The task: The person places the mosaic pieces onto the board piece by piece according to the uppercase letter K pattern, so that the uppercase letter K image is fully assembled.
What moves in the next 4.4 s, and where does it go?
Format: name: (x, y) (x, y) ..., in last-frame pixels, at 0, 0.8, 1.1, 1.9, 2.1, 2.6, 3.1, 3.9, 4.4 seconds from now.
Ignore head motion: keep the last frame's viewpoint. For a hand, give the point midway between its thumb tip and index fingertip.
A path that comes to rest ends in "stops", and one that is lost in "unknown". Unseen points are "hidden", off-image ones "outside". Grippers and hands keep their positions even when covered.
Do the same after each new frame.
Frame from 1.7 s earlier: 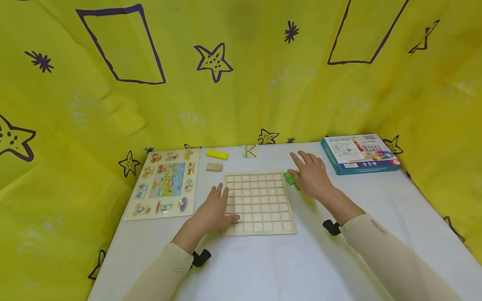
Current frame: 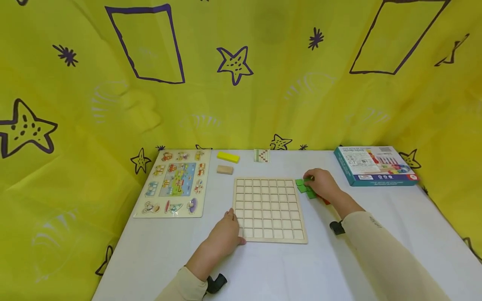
green square mosaic tile: (309, 178) (267, 173) (254, 178) (247, 183) stops
green square mosaic tile: (300, 182) (300, 182) (300, 182) (300, 182) (300, 182) (299, 182) (298, 181) (299, 179) (282, 171)
right hand: (308, 181) (270, 171) (257, 175) (249, 181) (249, 181) (277, 172) (301, 179) (301, 177) (285, 170)

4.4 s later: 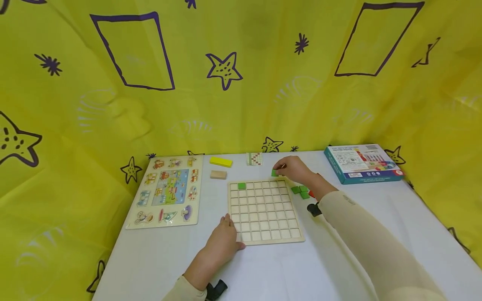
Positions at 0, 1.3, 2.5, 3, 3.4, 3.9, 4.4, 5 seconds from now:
green square mosaic tile: (275, 173) (242, 192) stops
green square mosaic tile: (295, 190) (295, 190) (295, 190) (295, 190) (295, 190) (296, 190) (296, 186) (279, 178)
right hand: (278, 172) (245, 191) (264, 179) (290, 179) (296, 186) (298, 190) (297, 186) (281, 177)

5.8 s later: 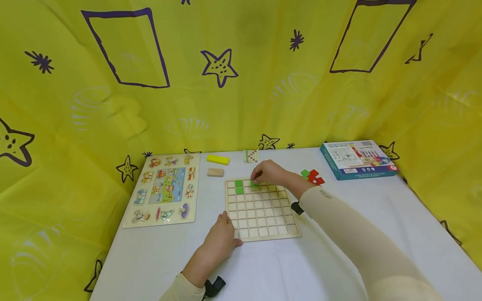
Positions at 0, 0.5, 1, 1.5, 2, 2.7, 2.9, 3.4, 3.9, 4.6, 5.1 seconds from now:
green square mosaic tile: (255, 183) (244, 192) (240, 197) stops
green square mosaic tile: (300, 185) (300, 185) (300, 185) (300, 185) (300, 185) (300, 185) (300, 185) (300, 184) (300, 184) (296, 179) (281, 176)
right hand: (256, 183) (246, 190) (242, 196) (242, 198) (244, 193) (277, 176) (286, 177) (301, 183) (302, 185) (298, 178) (284, 176)

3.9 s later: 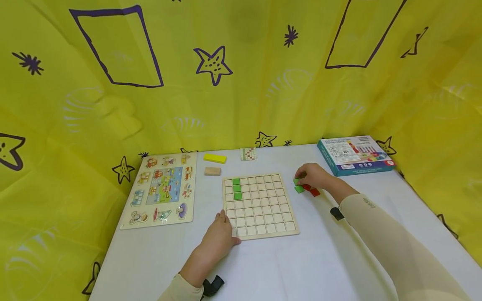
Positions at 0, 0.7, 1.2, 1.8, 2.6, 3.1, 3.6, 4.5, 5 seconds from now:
green square mosaic tile: (297, 181) (293, 177) (278, 174) (264, 179) (244, 196) (240, 203) stops
right hand: (299, 182) (296, 176) (281, 174) (267, 177) (247, 195) (241, 201) (241, 203) (264, 181) (292, 179)

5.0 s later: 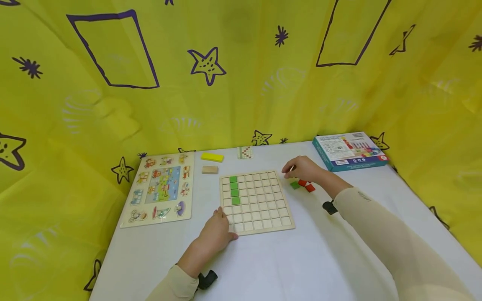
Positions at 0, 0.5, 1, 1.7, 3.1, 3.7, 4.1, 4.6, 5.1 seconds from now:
green square mosaic tile: (295, 185) (294, 185) (295, 185) (275, 182) (239, 203) (237, 209) stops
right hand: (287, 175) (296, 185) (297, 186) (277, 179) (241, 201) (238, 208) (238, 209) (254, 184) (284, 170)

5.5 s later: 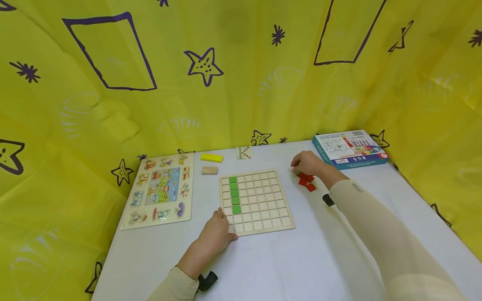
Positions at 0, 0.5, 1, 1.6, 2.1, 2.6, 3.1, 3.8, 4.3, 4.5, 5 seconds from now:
green square mosaic tile: (295, 171) (294, 171) (293, 171) (285, 173) (264, 180) (251, 192) (241, 209) (237, 218) stops
right hand: (296, 170) (298, 171) (296, 173) (287, 171) (267, 179) (253, 191) (243, 207) (239, 216) (238, 215) (241, 203) (264, 177)

